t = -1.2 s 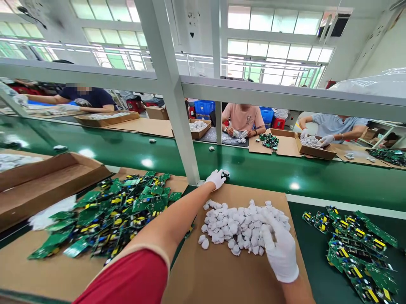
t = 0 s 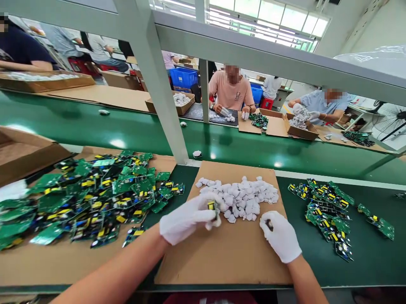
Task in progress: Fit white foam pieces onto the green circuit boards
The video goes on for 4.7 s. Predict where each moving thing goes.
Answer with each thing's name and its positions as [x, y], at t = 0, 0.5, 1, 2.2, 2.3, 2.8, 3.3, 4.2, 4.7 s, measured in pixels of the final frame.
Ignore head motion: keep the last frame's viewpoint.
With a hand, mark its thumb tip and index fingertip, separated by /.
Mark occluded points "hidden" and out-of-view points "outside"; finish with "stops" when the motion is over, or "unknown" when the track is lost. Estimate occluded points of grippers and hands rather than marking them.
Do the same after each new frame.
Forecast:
green circuit board: [212, 209] [232, 219] [235, 217] [240, 218] [241, 218] [243, 213] [239, 207] [229, 203] [228, 202]
white foam piece: hidden [261, 221] [274, 216] hidden hidden [284, 218] [251, 215] hidden hidden
left hand: [220, 211]/[222, 205] [240, 210]/[241, 218] [242, 212]/[246, 214] [244, 217]/[248, 217] [244, 217]/[248, 218] [242, 212]/[248, 215] [241, 211]/[247, 208] [238, 208]/[244, 200] [236, 207]/[246, 205]
right hand: [264, 221]/[264, 220] [260, 221]/[260, 218] [270, 215]/[271, 217] [264, 243]/[267, 217] [265, 240]/[270, 215] [281, 222]/[283, 211] [252, 216]/[253, 214] [242, 208]/[239, 205] [242, 211]/[235, 198]

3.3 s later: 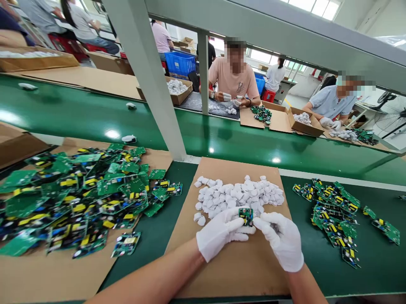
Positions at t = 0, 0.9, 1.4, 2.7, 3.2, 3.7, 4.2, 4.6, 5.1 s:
green circuit board: [246, 216] [225, 213] [204, 221] [237, 211] [240, 214] [241, 215] [239, 218] [240, 217] [241, 213]
left hand: [247, 219]/[252, 214] [243, 215]/[249, 205] [243, 216]/[251, 211] [244, 211]/[242, 218] [242, 211]/[246, 219] [243, 215]/[254, 213] [239, 214]/[246, 212] [242, 215]/[246, 211] [245, 213]/[251, 208]
right hand: [259, 224]/[259, 221] [248, 214]/[243, 210] [246, 216]/[239, 203] [237, 220]/[237, 202] [242, 216]/[239, 201] [247, 213]/[241, 203] [241, 219]/[240, 198] [244, 217]/[240, 196] [244, 211]/[241, 195]

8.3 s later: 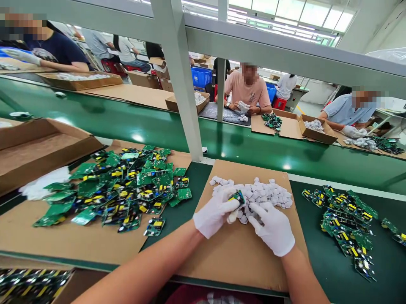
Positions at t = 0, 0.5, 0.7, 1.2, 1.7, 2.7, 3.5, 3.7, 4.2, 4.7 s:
green circuit board: [238, 198] [241, 208] [242, 208] [243, 211] [245, 215] [251, 217] [242, 199] [241, 197] [242, 205] [244, 200]
left hand: [243, 201]/[240, 200] [241, 212]/[244, 209] [244, 214]/[245, 211] [246, 219]/[245, 214] [247, 223]/[246, 220] [251, 222]/[249, 221] [245, 205]/[252, 202] [244, 202]/[247, 205] [246, 214]/[250, 200] [249, 207]/[254, 204]
right hand: [253, 216]/[250, 207] [253, 221]/[251, 220] [262, 214]/[259, 207] [269, 210]/[267, 206] [289, 221]/[287, 214] [276, 255]/[278, 227] [262, 209]/[257, 203] [257, 211]/[257, 202] [255, 212]/[252, 208] [255, 211]/[248, 203]

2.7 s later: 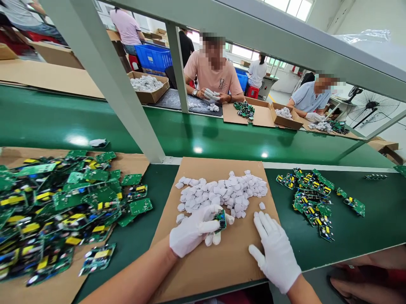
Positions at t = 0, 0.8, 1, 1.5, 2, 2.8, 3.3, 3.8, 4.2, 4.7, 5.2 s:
green circuit board: [219, 220] [199, 202] [198, 200] [203, 206] [203, 202] [202, 205] [210, 208] [210, 209] [212, 211] stops
left hand: [223, 223]/[223, 221] [215, 206]/[224, 200] [213, 203]/[219, 204] [219, 214]/[223, 198] [220, 207]/[227, 201] [221, 210]/[221, 213] [223, 209]/[223, 213] [221, 208]/[222, 216] [220, 214]/[231, 212] [220, 213]/[226, 213] [220, 216]/[227, 210]
right hand: [255, 244]/[254, 217] [234, 206]/[229, 200] [230, 209]/[230, 199] [229, 209]/[225, 206] [229, 209]/[220, 202] [217, 213]/[213, 207] [219, 214]/[223, 193] [219, 216]/[217, 201] [222, 211]/[219, 202] [228, 205]/[222, 194] [221, 213]/[220, 196]

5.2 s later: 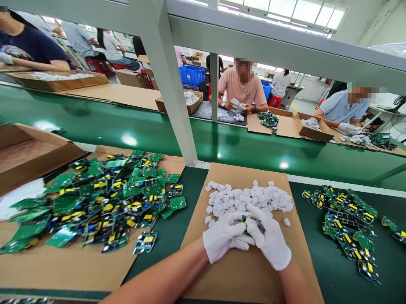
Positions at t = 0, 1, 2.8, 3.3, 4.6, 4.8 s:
green circuit board: [247, 222] [246, 218] hidden [146, 147] stops
green circuit board: [175, 190] [175, 190] hidden hidden [259, 237] [257, 235]
left hand: [248, 226]/[254, 221] [255, 226]/[259, 220] [230, 154]/[227, 150] unknown

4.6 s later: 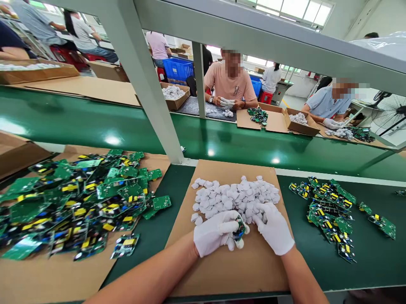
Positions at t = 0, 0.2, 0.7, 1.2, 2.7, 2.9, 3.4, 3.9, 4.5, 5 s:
green circuit board: [239, 230] [238, 228] [239, 230] [239, 232] [234, 213] [233, 211] [229, 208] [231, 211] [235, 214] [233, 208]
white foam piece: hidden hidden hidden hidden [248, 220] [245, 216] [240, 214] hidden hidden hidden
left hand: [240, 225]/[241, 228] [240, 226]/[240, 228] [243, 228]/[242, 230] [243, 227]/[248, 224] [240, 216]/[247, 209] [242, 218]/[247, 207] [238, 212]/[245, 210] [243, 218]/[242, 221] [241, 217]/[247, 221] [239, 212]/[246, 217]
right hand: [257, 216]/[254, 208] [257, 218]/[257, 216] [254, 220]/[254, 216] [269, 224]/[269, 215] [255, 221]/[254, 219] [248, 219]/[248, 218] [245, 218]/[241, 210] [238, 223]/[239, 205] [238, 219]/[238, 204] [238, 223]/[233, 215]

